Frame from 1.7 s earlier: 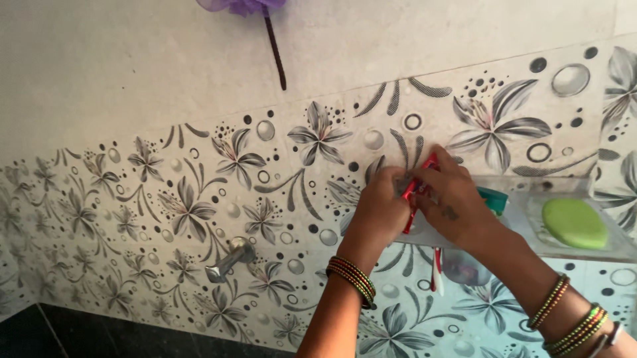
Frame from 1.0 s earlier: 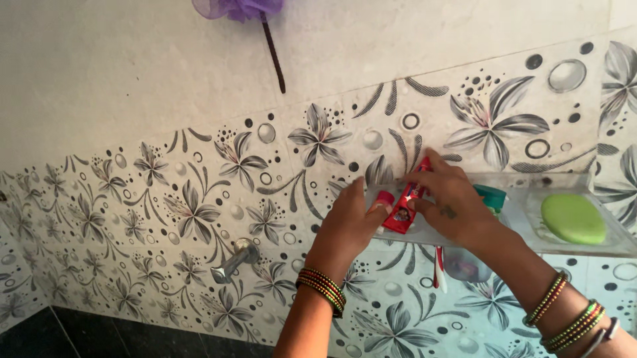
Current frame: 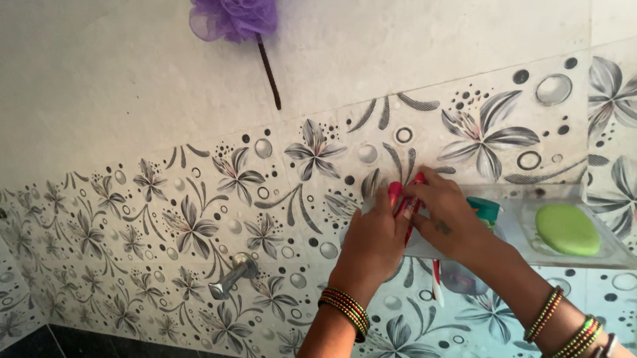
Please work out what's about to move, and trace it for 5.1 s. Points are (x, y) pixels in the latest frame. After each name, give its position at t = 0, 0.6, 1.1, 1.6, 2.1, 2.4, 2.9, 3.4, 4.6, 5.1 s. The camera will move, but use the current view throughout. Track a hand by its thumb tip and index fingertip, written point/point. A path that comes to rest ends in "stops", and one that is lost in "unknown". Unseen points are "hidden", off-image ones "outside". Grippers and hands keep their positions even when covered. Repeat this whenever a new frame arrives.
red Closeup toothpaste tube: (411, 209) (406, 208) (404, 203) (408, 202) (398, 188) (441, 191) (465, 203) hidden (389, 172) (431, 184)
pink and white cream tube: (393, 198) (398, 198) (397, 191) (392, 194) (382, 183) (429, 176) hidden hidden (370, 159) (407, 175)
small white tube with teal cap: hidden hidden hidden hidden hidden (447, 175) hidden hidden (408, 175) (410, 174)
left hand: (408, 208)/(388, 189) (406, 228)/(396, 206) (407, 219)/(388, 190) (409, 219)/(391, 188) (390, 201)/(377, 170) (413, 206)/(423, 166) (469, 216)/(464, 173) (453, 189)/(449, 164) (416, 148)/(410, 141) (466, 173)/(446, 179)
right hand: (415, 219)/(404, 187) (418, 218)/(410, 205) (408, 218)/(406, 219) (476, 213)/(472, 197) (470, 218)/(472, 202) (493, 170)/(486, 153) (447, 174)/(446, 163) (402, 167)/(397, 156) (473, 165)/(417, 181) (476, 172)/(422, 173)

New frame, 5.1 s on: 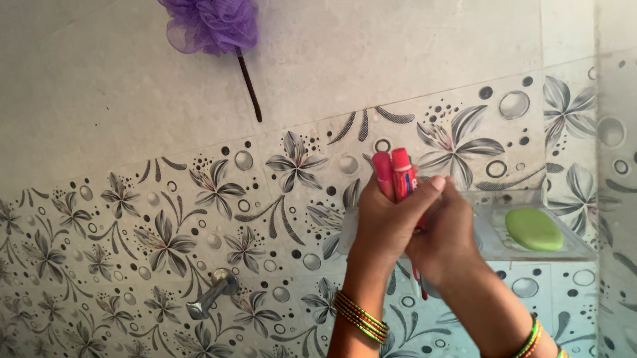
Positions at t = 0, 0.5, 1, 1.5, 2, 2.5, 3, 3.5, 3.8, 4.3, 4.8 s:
red Closeup toothpaste tube: (407, 189) (382, 188) (376, 191) (373, 188) (372, 195) (378, 211) (384, 222) (384, 223) (384, 224) (381, 218) (419, 201)
pink and white cream tube: (386, 181) (356, 171) (348, 173) hidden hidden hidden (364, 199) (368, 200) (369, 203) (368, 197) (416, 188)
small white tube with teal cap: (389, 180) (392, 180) (370, 157) (387, 178) (385, 192) hidden hidden hidden hidden hidden hidden
green and white Himalaya face wash tube: (455, 239) (455, 239) (455, 239) (455, 239) (455, 239) (455, 239) (448, 239) (447, 236) (439, 242) (442, 241) (458, 239)
left hand: (438, 178)/(420, 184) (398, 156)/(397, 157) (372, 149)/(388, 166) (397, 168)/(403, 188) (355, 161)/(389, 177) (380, 177)/(382, 190) (386, 187)/(385, 195) (400, 194)/(396, 202) (413, 208)/(396, 205) (405, 195)/(394, 200) (426, 210)/(415, 186)
right hand: (445, 177)/(398, 179) (406, 218)/(396, 220) (407, 234)/(398, 246) (413, 233)/(406, 245) (439, 241)/(426, 238) (442, 235)/(448, 199) (437, 242)/(443, 212) (463, 225)/(464, 206) (444, 240)/(450, 225) (445, 239)/(454, 230) (447, 237)/(450, 225)

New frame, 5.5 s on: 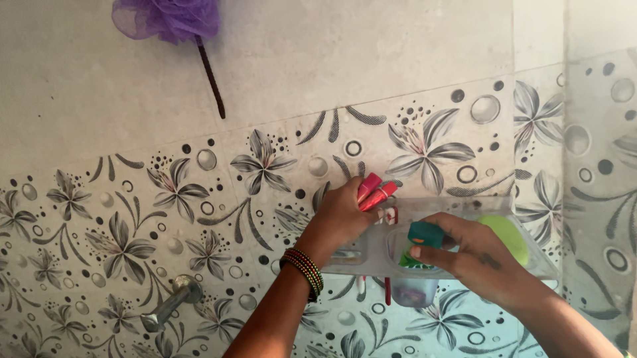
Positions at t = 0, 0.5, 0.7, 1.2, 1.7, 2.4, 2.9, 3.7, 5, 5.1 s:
red Closeup toothpaste tube: (371, 202) (378, 212) (377, 209) (372, 205) (375, 210) (335, 209) (353, 213) (336, 203) (340, 200) (338, 198)
pink and white cream tube: (364, 190) (373, 201) (371, 199) (364, 194) (368, 197) (319, 202) (339, 211) hidden hidden hidden
green and white Himalaya face wash tube: (418, 258) (405, 253) (405, 252) (407, 252) (406, 251) (410, 255) (414, 258) (544, 203) (460, 193) (397, 200)
white and red toothbrush: (361, 283) (347, 282) (349, 280) (360, 280) (372, 278) stops
left hand: (381, 215)/(363, 192) (395, 220)/(372, 200) (395, 221)/(370, 194) (381, 215)/(364, 189) (389, 219)/(368, 200) (351, 207)/(341, 200) (376, 223)/(359, 220) (358, 197)/(353, 207) (362, 201)/(356, 211) (357, 199)/(355, 206)
right hand: (412, 251)/(414, 240) (411, 251)/(412, 240) (411, 251)/(412, 240) (411, 250)/(414, 240) (410, 250)/(414, 242) (414, 253)/(419, 238) (412, 252)/(414, 241) (568, 163)/(560, 169) (467, 197)/(475, 182) (414, 210)/(425, 187)

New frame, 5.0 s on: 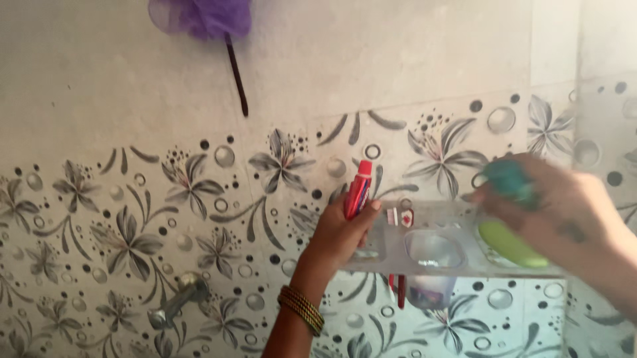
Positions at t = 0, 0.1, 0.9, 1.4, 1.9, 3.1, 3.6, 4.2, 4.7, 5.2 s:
red Closeup toothpaste tube: (356, 201) (354, 199) (360, 203) (360, 200) (359, 200) (378, 193) stops
pink and white cream tube: hidden hidden (352, 204) (353, 202) hidden (369, 190) stops
green and white Himalaya face wash tube: (514, 191) (468, 194) (405, 220) (409, 208) (406, 206) (410, 202) (409, 202) (408, 201) (409, 199) (423, 188)
red toothbrush: (402, 282) (402, 282) (385, 282) hidden hidden hidden hidden hidden hidden (396, 268)
white and red toothbrush: (392, 281) (392, 281) (392, 281) (392, 281) (392, 281) (392, 281) (392, 281) (389, 268) stops
left hand: (379, 202)/(371, 213) (373, 200)/(369, 207) (373, 217)/(366, 214) (375, 212)/(368, 210) (377, 210)/(372, 209) (392, 213)/(374, 197) (386, 214)/(375, 196) (391, 215)/(380, 197) stops
right hand: (482, 201)/(488, 187) (433, 211)/(442, 190) (402, 236)/(399, 213) (406, 222)/(408, 207) (395, 219)/(401, 204) (396, 220)/(391, 195) (396, 217)/(390, 194) (393, 218)/(391, 194) (391, 218)/(392, 195) (401, 203)/(404, 188)

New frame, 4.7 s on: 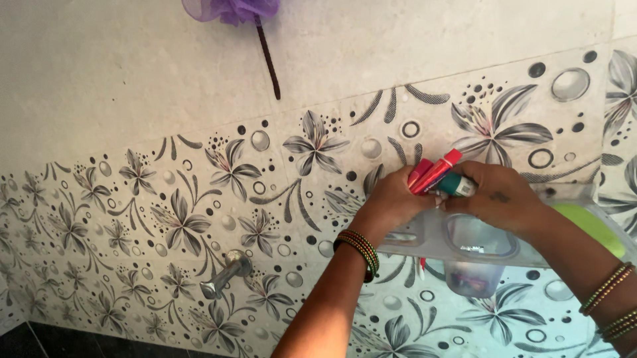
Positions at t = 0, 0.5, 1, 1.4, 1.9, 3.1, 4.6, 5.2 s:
red Closeup toothpaste tube: (428, 179) (423, 183) (391, 175) (391, 187) (399, 187) (456, 191) (452, 204) (477, 223)
pink and white cream tube: (416, 175) (414, 176) (394, 175) (380, 175) (384, 174) (433, 174) (422, 190) (416, 188)
green and white Himalaya face wash tube: (465, 187) (484, 175) (479, 182) (475, 180) (477, 179) (498, 174) stops
left hand: (439, 205)/(427, 184) (441, 200)/(428, 186) (411, 170)/(402, 169) (416, 186)/(403, 179) (417, 169)/(405, 184) (478, 183)/(464, 169) (458, 197)/(447, 186) (446, 182)/(443, 193)
right hand: (441, 207)/(444, 182) (454, 191)/(460, 174) (446, 197)/(455, 179) (448, 200)/(455, 177) (449, 198)/(453, 180) (469, 179)/(485, 157) (461, 175)/(478, 166) (466, 171)/(485, 160)

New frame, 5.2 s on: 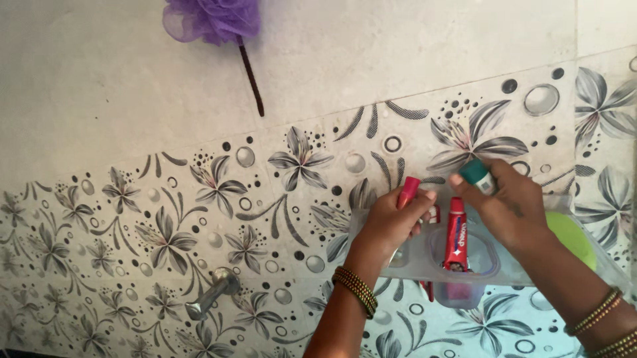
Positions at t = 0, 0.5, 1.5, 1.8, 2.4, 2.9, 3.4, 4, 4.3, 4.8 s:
red Closeup toothpaste tube: (456, 242) (456, 242) (456, 242) hidden hidden hidden hidden hidden (485, 232) (479, 232)
pink and white cream tube: (405, 199) (417, 197) (408, 197) (400, 190) (392, 189) (394, 197) (400, 203) (408, 210) (412, 210) (425, 212)
small white tube with teal cap: hidden hidden (406, 232) (407, 232) (414, 222) (458, 210) (472, 222) hidden hidden hidden
green and white Himalaya face wash tube: (485, 183) (511, 180) (472, 263) stops
left hand: (435, 193)/(432, 203) (442, 197)/(439, 207) (434, 191)/(436, 197) (422, 181)/(431, 194) (412, 185)/(420, 178) (379, 168)/(411, 191) (409, 176)/(418, 197) (415, 176)/(436, 191) (416, 178)/(433, 192) (417, 181)/(431, 190)
right hand: (454, 181)/(472, 170) (514, 122)/(517, 106) (466, 233)/(456, 216) (425, 250)/(420, 221) (413, 220)/(418, 189) (469, 202)/(472, 157) (474, 221)/(469, 207) (479, 219)/(475, 217) (479, 220)/(472, 224) (472, 217)/(482, 249)

